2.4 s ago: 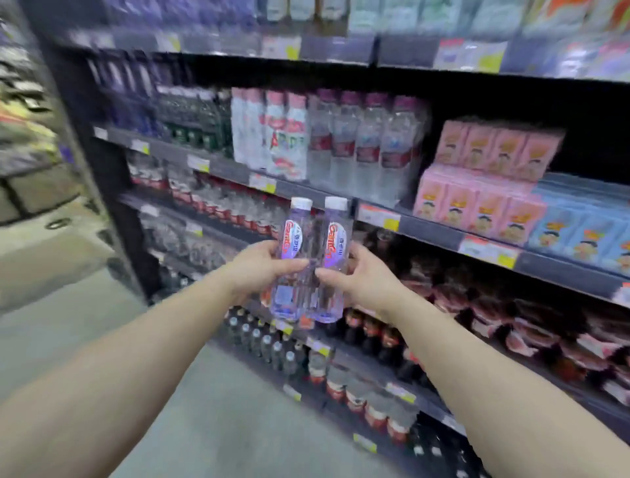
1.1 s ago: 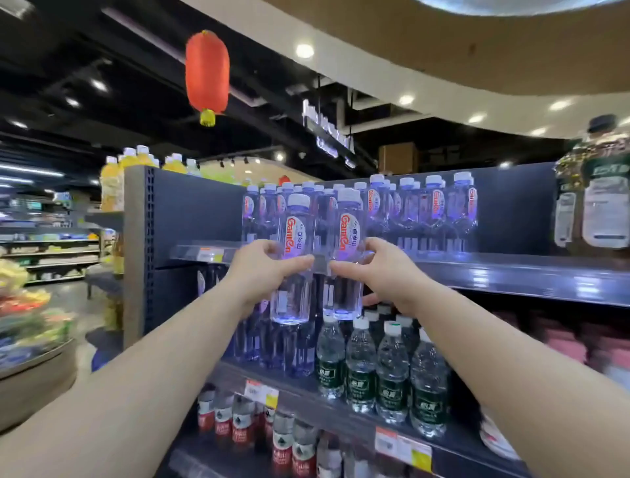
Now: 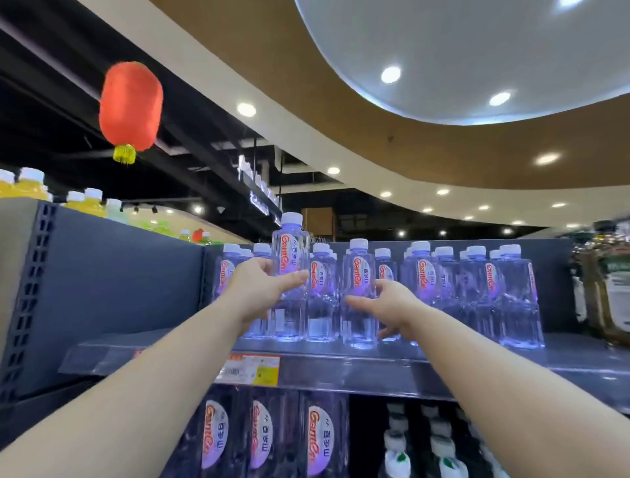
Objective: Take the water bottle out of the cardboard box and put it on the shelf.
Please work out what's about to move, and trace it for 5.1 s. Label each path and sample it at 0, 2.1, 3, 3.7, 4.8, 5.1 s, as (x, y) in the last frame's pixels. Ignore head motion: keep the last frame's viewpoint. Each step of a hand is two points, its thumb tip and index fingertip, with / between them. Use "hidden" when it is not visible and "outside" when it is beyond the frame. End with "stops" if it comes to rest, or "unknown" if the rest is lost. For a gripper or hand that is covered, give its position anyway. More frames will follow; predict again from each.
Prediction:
clear Ganten water bottle: (359, 294) (390, 298) (391, 299) (391, 299) (391, 299) hidden
clear Ganten water bottle: (289, 278) (334, 291) (401, 290) (418, 294) stops
left hand: (309, 269)/(278, 264) (349, 285)/(314, 274) (420, 288)/(392, 281) (396, 329)/(383, 313) (498, 349)/(471, 330) outside
right hand: (344, 297)/(373, 278) (385, 323)/(404, 321) (386, 315)/(403, 295) (412, 316)/(425, 296) (529, 348)/(539, 320) outside

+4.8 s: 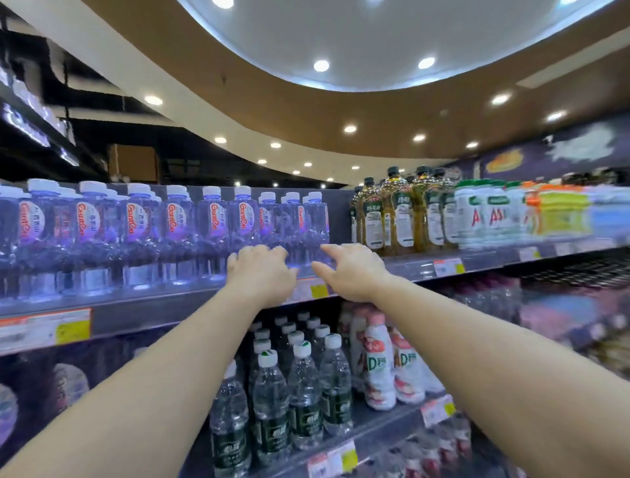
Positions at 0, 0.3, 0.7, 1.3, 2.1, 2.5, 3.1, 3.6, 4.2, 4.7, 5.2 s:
left hand: (296, 264)/(281, 255) (478, 303)/(456, 279) outside outside outside outside outside outside outside outside outside
right hand: (313, 259)/(322, 242) (483, 296)/(486, 272) outside outside outside outside outside outside outside outside outside

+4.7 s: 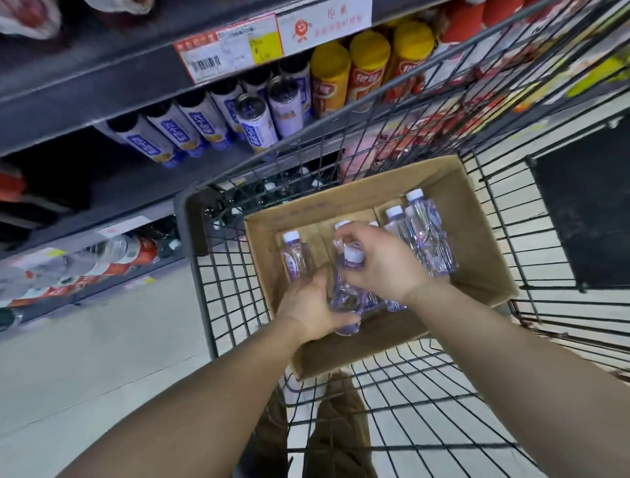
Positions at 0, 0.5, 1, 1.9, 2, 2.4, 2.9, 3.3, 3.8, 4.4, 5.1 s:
clear Ganten water bottle: (297, 266) (297, 266) (306, 283) (106, 192) hidden hidden hidden hidden hidden hidden hidden
clear Ganten water bottle: (348, 287) (314, 235) (283, 221) outside hidden hidden hidden hidden hidden hidden hidden
left hand: (359, 317)/(329, 268) (334, 274)/(306, 238) (298, 260)/(283, 226) outside unknown
right hand: (342, 273)/(336, 234) (367, 250)/(369, 237) (292, 295)/(310, 271) (104, 285)/(79, 210) unknown

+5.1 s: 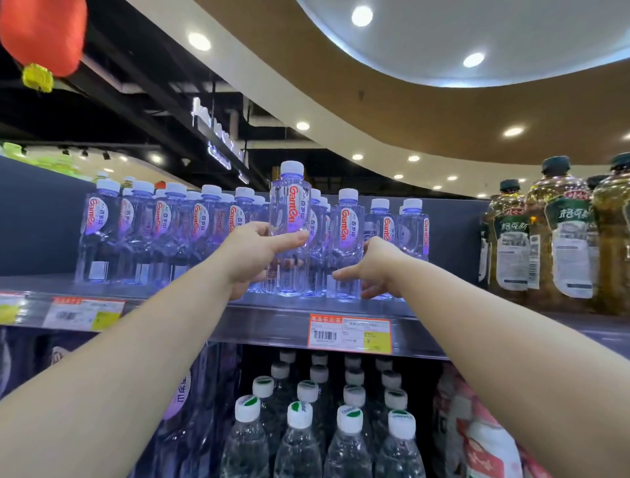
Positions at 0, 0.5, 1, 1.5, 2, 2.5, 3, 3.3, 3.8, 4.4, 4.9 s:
clear Ganten water bottle: (289, 229) (297, 230) (375, 230) (382, 247) (381, 246) (460, 258) hidden hidden hidden hidden hidden
left hand: (316, 229)/(301, 235) (319, 230)/(298, 234) (372, 233)/(341, 226) (345, 266)/(327, 245) (351, 275)/(334, 250) outside/(615, 311) unknown
right hand: (328, 273)/(359, 255) (329, 267)/(359, 254) (358, 257)/(376, 229) (368, 271)/(390, 252) (367, 270)/(395, 243) outside unknown

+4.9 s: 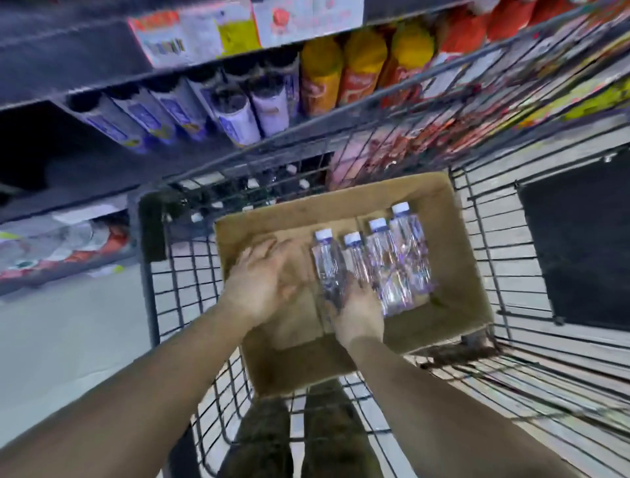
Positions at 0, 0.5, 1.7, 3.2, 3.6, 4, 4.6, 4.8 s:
clear Ganten water bottle: (331, 271) (325, 274) (291, 282) hidden hidden hidden hidden hidden
left hand: (294, 283)/(290, 236) (296, 278)/(282, 235) (318, 299)/(297, 280) unknown
right hand: (327, 295)/(349, 273) (311, 298)/(328, 283) (331, 292)/(363, 263) unknown

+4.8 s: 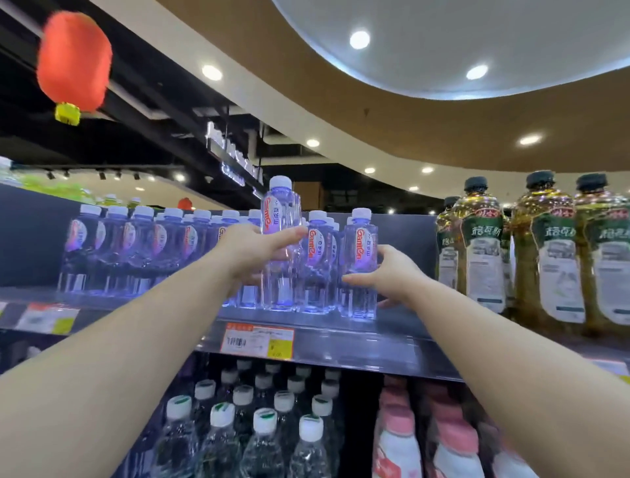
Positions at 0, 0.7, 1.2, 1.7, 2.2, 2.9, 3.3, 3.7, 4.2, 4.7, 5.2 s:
clear Ganten water bottle: (281, 244) (286, 247) (269, 243) (110, 238) (50, 241) (28, 247) (32, 247) (24, 245) hidden hidden hidden
left hand: (310, 227)/(283, 241) (314, 233)/(290, 242) (299, 231)/(275, 242) (111, 215)/(122, 234) (30, 270)/(35, 257) (24, 276)/(29, 263) (22, 275)/(26, 263) (30, 265)/(40, 245) outside/(459, 378) unknown
right hand: (341, 276)/(358, 255) (329, 284)/(352, 253) (263, 270)/(282, 234) (107, 253)/(139, 237) (44, 255)/(99, 236) (27, 260)/(82, 239) (32, 259)/(88, 236) (69, 260)/(117, 235) (536, 455)/(587, 384) unknown

